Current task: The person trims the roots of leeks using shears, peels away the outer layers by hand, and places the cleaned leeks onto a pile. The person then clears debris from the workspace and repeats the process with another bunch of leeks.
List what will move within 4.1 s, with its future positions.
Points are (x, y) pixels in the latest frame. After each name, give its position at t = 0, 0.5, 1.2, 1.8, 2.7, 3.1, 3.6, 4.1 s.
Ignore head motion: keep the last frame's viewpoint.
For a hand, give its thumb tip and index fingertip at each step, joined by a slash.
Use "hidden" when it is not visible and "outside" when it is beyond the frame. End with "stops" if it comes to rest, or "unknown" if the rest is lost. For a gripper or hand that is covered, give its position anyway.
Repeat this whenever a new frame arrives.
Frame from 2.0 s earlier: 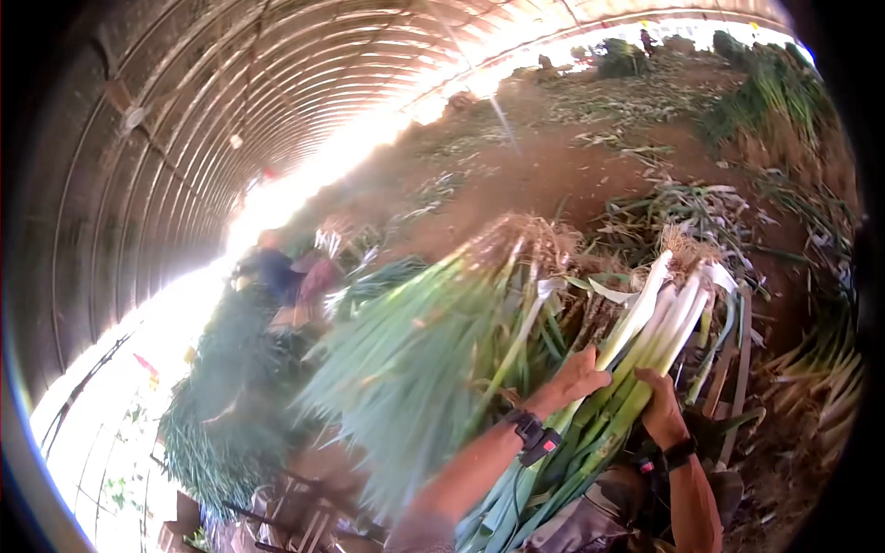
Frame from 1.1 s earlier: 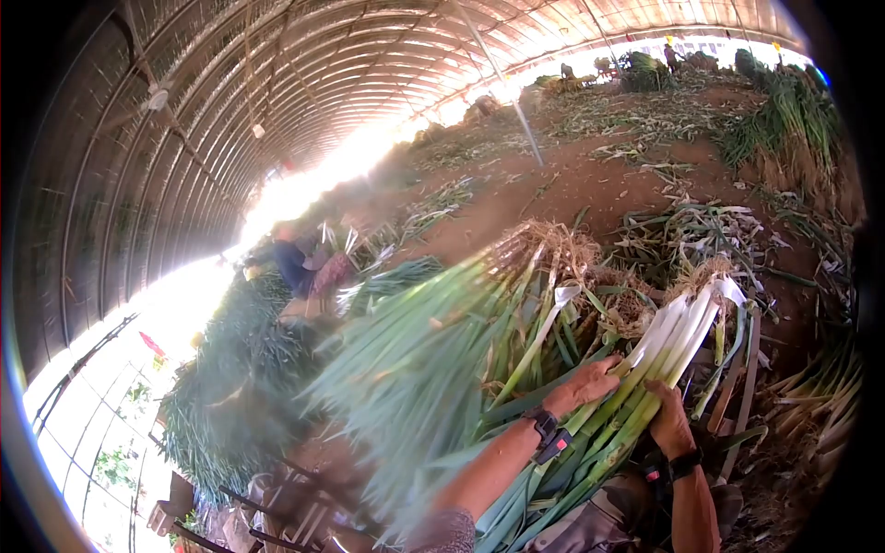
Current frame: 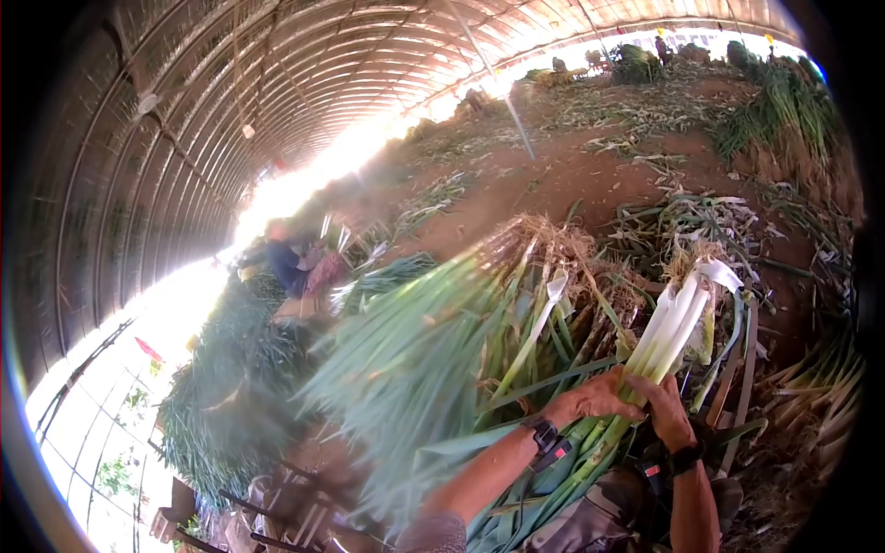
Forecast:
bunch of white-stemmed leeks: (632, 393) (633, 393) (616, 400) (597, 426) (525, 420) (532, 436) (499, 439) (511, 438)
peeled outer leek layers: hidden hidden hidden (708, 284) (723, 402) (625, 398) (764, 261) (577, 440)
left hand: (640, 422)/(647, 370) (640, 416)/(642, 407) (614, 409)/(622, 390) (616, 440)/(599, 400) (540, 444)/(538, 402) (541, 455)/(537, 412) (518, 460)/(514, 421) (530, 450)/(525, 412)
right hand: (640, 387)/(638, 371) (625, 371)/(625, 372) (608, 404)/(625, 369) (672, 337)/(700, 299) (730, 374)/(720, 349) (627, 358)/(622, 341) (765, 263)/(759, 261) (584, 422)/(568, 392)

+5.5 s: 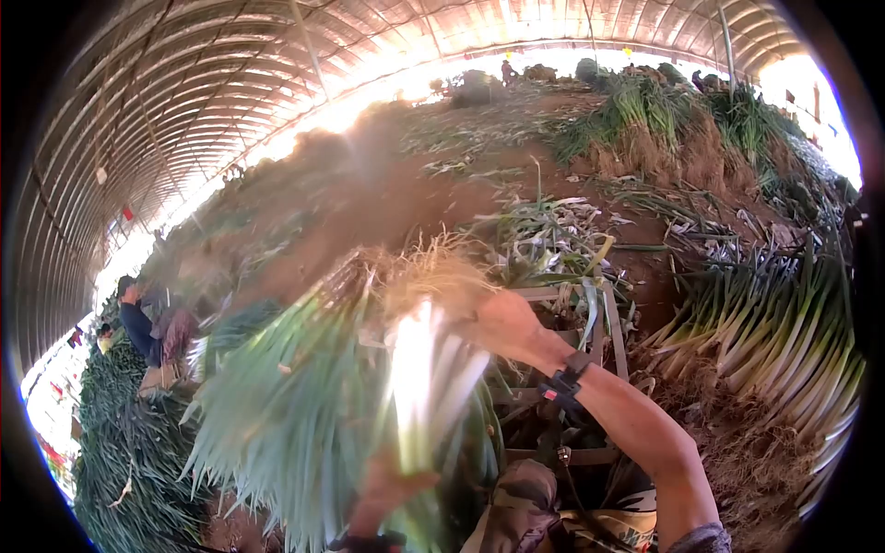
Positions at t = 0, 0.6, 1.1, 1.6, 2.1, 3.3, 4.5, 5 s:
bunch of white-stemmed leeks: (416, 456) (412, 466) (436, 462) (462, 457) (484, 456) (398, 432) (394, 425) (422, 465)
left hand: (440, 478)/(414, 439) (431, 482)/(419, 459) (460, 478)/(443, 438) (472, 474)/(448, 442) (491, 476)/(468, 451) (411, 444)/(403, 428) (408, 435)/(406, 417) (439, 489)/(431, 451)
right hand: (461, 327)/(480, 327) (489, 342)/(475, 335) (490, 329)/(486, 323) (562, 285)/(551, 280) (542, 320)/(529, 281) (569, 400)/(567, 383) (555, 415)/(552, 404) (535, 347)/(532, 290)

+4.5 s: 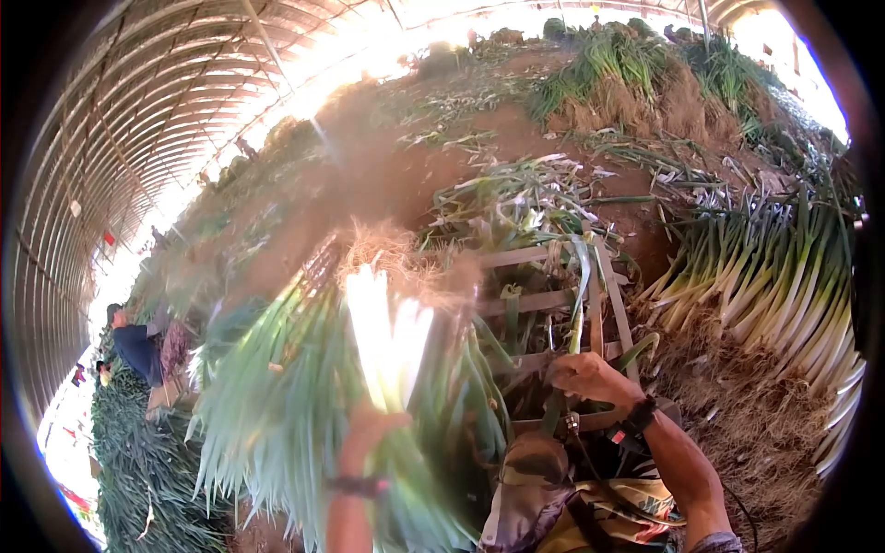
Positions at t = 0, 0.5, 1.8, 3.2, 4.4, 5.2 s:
bunch of white-stemmed leeks: (390, 412) (424, 459) (400, 467) (85, 469) (362, 521) (506, 487)
left hand: (406, 421)/(401, 402) (444, 477)/(431, 437) (421, 482)/(401, 436) unknown
right hand: (559, 383)/(554, 371) (529, 313)/(518, 251) (438, 424)/(423, 366) (580, 402)/(569, 359) (676, 524)/(710, 514) (658, 475)/(646, 419)

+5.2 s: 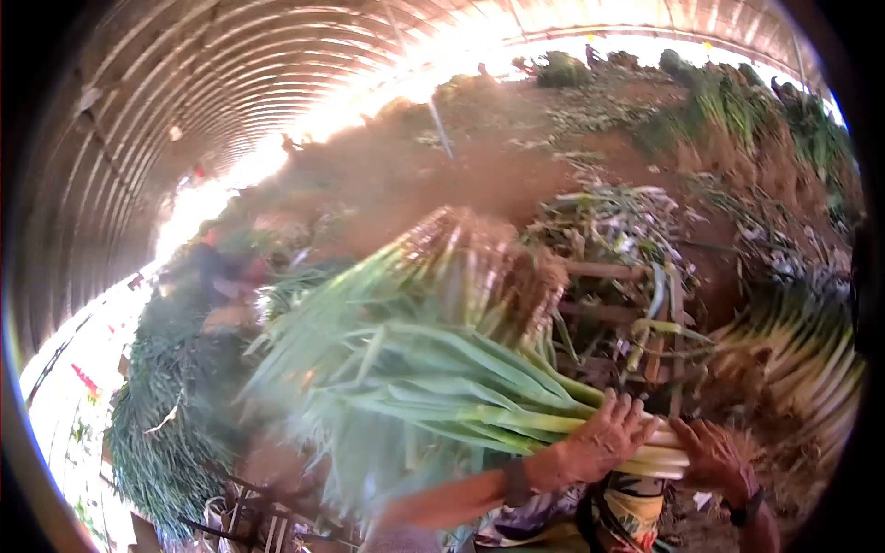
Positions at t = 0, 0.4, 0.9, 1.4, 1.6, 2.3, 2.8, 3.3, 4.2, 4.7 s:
bunch of white-stemmed leeks: (560, 422) (582, 423) (711, 445) hidden hidden hidden hidden hidden hidden hidden
metal shears with cord: hidden hidden hidden hidden hidden hidden hidden hidden (623, 408) (628, 362)
left hand: (624, 451)/(655, 414) (602, 519)/(616, 499) (618, 436)/(626, 426) (750, 370)/(761, 331) unknown
right hand: (673, 483)/(678, 423) (670, 482)/(673, 424) (706, 431)/(705, 408) (794, 441)/(836, 407) unknown

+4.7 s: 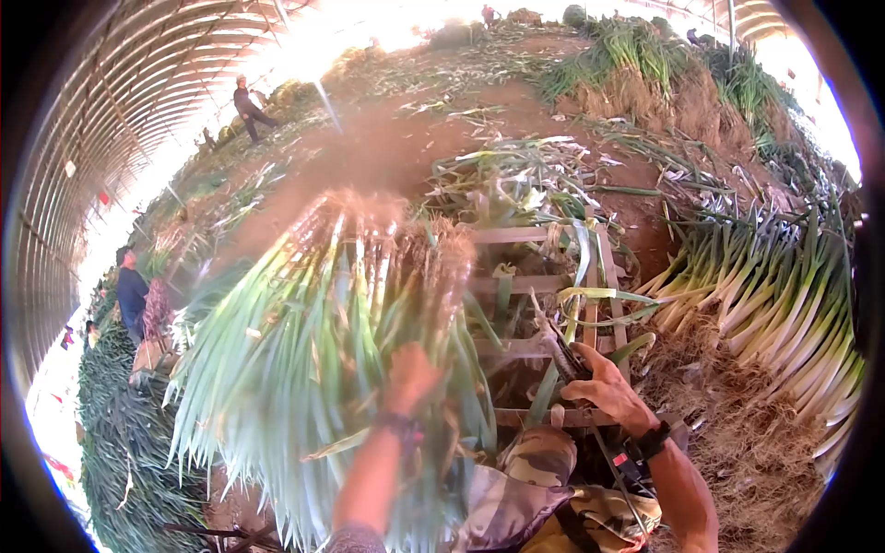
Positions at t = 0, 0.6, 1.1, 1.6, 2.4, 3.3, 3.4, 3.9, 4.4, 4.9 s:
metal shears with cord: (564, 357) (570, 321) (574, 321) (578, 329) (569, 345) (568, 401) (567, 402) (580, 414) (577, 411) (572, 401)
small bunch of unpeeled leeks: (431, 346) (436, 340) (465, 345) (489, 359) (502, 376) (497, 376) (498, 375) (497, 377) (502, 374) (513, 376)
left hand: (448, 369)/(415, 351) (458, 365)/(426, 353) (482, 363)/(472, 350) (521, 376)/(515, 365) (501, 366)/(488, 345) (519, 392)/(515, 378) (520, 388)/(515, 377) (508, 362)/(506, 361) (518, 355)/(516, 358) (526, 325)/(528, 322)
right hand: (567, 393)/(571, 351) (588, 387)/(591, 327) (592, 388)/(598, 327) (594, 388)/(600, 336) (577, 392)/(585, 337) (579, 438)/(580, 397) (576, 436)/(577, 399) (608, 453)/(592, 414) (595, 448)/(594, 410) (583, 437)/(590, 403)

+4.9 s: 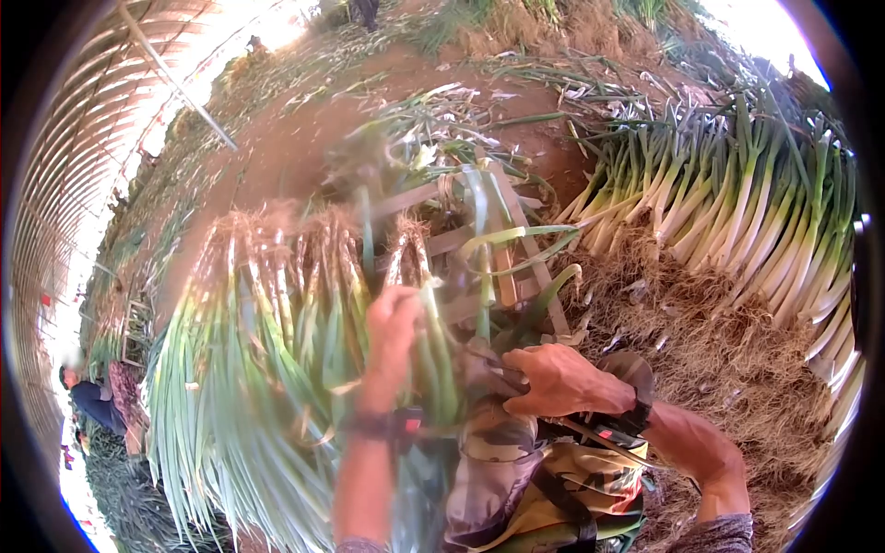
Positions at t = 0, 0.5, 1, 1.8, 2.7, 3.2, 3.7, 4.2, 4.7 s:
metal shears with cord: (491, 371) (464, 323) (444, 283) (509, 355) (456, 345) (491, 378) (498, 384) (500, 394) (492, 395)
left hand: (416, 301)/(418, 296) (311, 236)/(299, 199) (452, 350)/(434, 332) (467, 365)/(452, 352) (435, 380)/(424, 366) (421, 379)/(412, 366) (439, 385)/(421, 380) (406, 371)/(404, 375) (419, 369)/(407, 355)
right hand: (514, 408)/(514, 366) (482, 353)/(489, 335) (459, 310)/(454, 276) (536, 398)/(530, 340) (482, 373)/(487, 351) (518, 410)/(508, 365) (530, 417)/(520, 376) (539, 430)/(523, 386) (531, 430)/(510, 395)

